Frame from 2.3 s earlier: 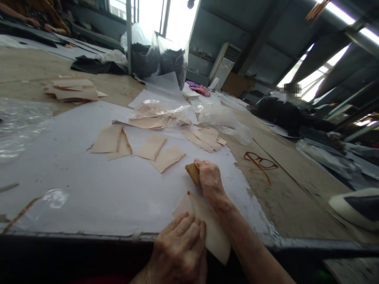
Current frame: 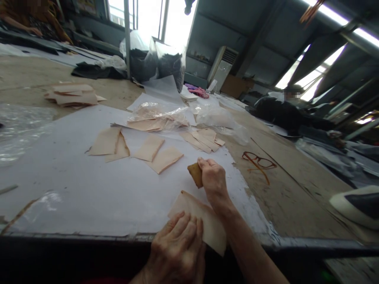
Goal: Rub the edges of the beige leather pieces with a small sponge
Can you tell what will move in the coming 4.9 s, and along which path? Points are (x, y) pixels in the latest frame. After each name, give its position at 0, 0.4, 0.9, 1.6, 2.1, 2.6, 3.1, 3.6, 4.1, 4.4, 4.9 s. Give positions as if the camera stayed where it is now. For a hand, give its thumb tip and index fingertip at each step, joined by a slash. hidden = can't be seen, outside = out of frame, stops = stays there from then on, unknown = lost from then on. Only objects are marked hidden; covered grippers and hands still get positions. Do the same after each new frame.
small brown sponge: (187, 169) (189, 194) (183, 180) (182, 190) (187, 193) (179, 180) (190, 192) (188, 197) (192, 195) (186, 189) (187, 191)
beige leather piece: (199, 219) (184, 209) (188, 209) (185, 210) (185, 210) (187, 215) (188, 209) (185, 212) (191, 212) (187, 212) (192, 213)
left hand: (198, 238)/(208, 221) (209, 244)/(217, 228) (209, 236)/(215, 228) (207, 238)/(216, 233) (208, 238)/(214, 228) (211, 254)/(217, 247) (209, 248)/(215, 241) (207, 245)/(217, 233) (207, 247)/(217, 233) (209, 246)/(217, 237) (207, 246)/(217, 229)

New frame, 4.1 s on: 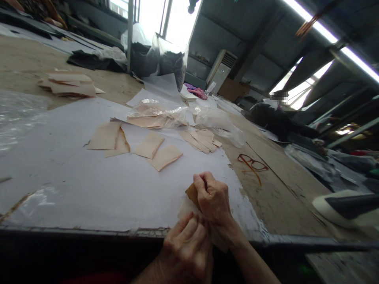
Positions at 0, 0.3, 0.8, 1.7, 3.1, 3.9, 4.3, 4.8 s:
small brown sponge: (192, 194) (186, 188) (186, 190) (189, 195) (186, 190) (204, 179) (248, 217) (225, 206)
beige leather piece: (191, 211) (187, 210) (192, 212) (192, 212) (189, 214) (203, 217) (200, 214) (197, 210)
left hand: (206, 244)/(216, 231) (208, 243)/(216, 234) (206, 243)/(216, 227) (205, 241)/(216, 225) (207, 246)/(217, 235) (204, 242)/(216, 227) (205, 231)/(207, 218) (200, 231)/(202, 213)
right hand: (198, 174)/(196, 182) (195, 172)/(194, 178) (193, 173)/(195, 178) (194, 176)/(195, 184) (194, 173)/(193, 178) (214, 163)/(208, 172) (260, 196)/(251, 204) (234, 186)/(226, 195)

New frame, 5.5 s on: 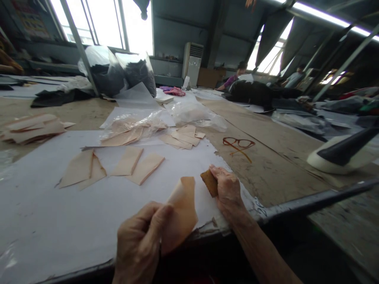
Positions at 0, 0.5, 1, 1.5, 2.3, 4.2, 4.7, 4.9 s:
small brown sponge: (209, 182) (208, 184) (205, 189) (176, 228) (161, 181) hidden hidden hidden
beige leather piece: (179, 213) (168, 218) (156, 214) (155, 215) (159, 217) (33, 121) stops
left hand: (171, 209)/(174, 217) (158, 213)/(165, 191) (162, 229)/(173, 213) (161, 233)/(167, 219) (161, 232)/(166, 217) outside (22, 107)/(15, 106) (65, 134)/(62, 132)
right hand: (210, 165)/(209, 173) (210, 166)/(210, 177) (208, 168)/(206, 179) (175, 202)/(177, 212) (163, 166)/(165, 169) unknown

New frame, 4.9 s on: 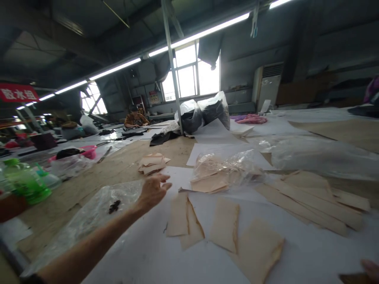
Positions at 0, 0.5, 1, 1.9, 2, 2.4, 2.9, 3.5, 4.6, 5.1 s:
beige leather piece: (259, 250) (264, 246) outside outside outside outside outside outside outside outside
left hand: (172, 180)/(170, 177) outside outside unknown

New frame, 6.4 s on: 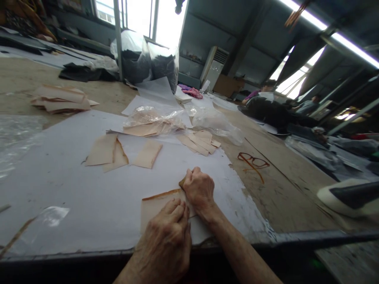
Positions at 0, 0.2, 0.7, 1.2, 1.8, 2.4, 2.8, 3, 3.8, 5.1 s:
small brown sponge: (182, 184) (193, 178) (181, 187) (192, 193) (192, 177) (180, 182) (179, 170) (189, 173) (176, 173) (175, 186)
left hand: (186, 226)/(196, 217) (187, 223)/(194, 213) (186, 225)/(195, 222) (187, 225)/(194, 221) (185, 228)/(194, 225) (186, 231)/(195, 219) (184, 230)/(193, 223) (183, 230)/(192, 227) (184, 232)/(192, 227) (184, 235)/(191, 230)
right hand: (191, 168)/(191, 173) (199, 165)/(195, 176) (190, 172)/(191, 176) (198, 173)/(196, 181) (199, 166)/(196, 175) (190, 170)/(191, 175) (191, 159)/(191, 163) (197, 160)/(194, 169) (186, 160)/(187, 164) (183, 172)/(184, 177)

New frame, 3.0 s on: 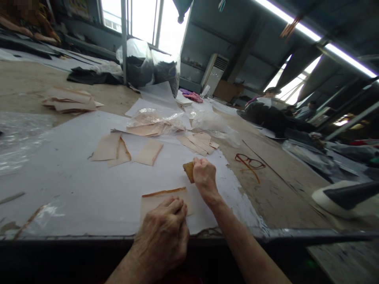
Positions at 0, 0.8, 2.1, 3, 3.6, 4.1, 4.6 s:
small brown sponge: (189, 171) (176, 171) (175, 182) (185, 168) (182, 166) (175, 173) (178, 180)
right hand: (196, 158)/(193, 167) (186, 159)/(187, 163) (183, 169)/(184, 175) (192, 158)/(190, 165) (192, 156)/(192, 161) (184, 161)/(186, 166) (188, 165)/(189, 170)

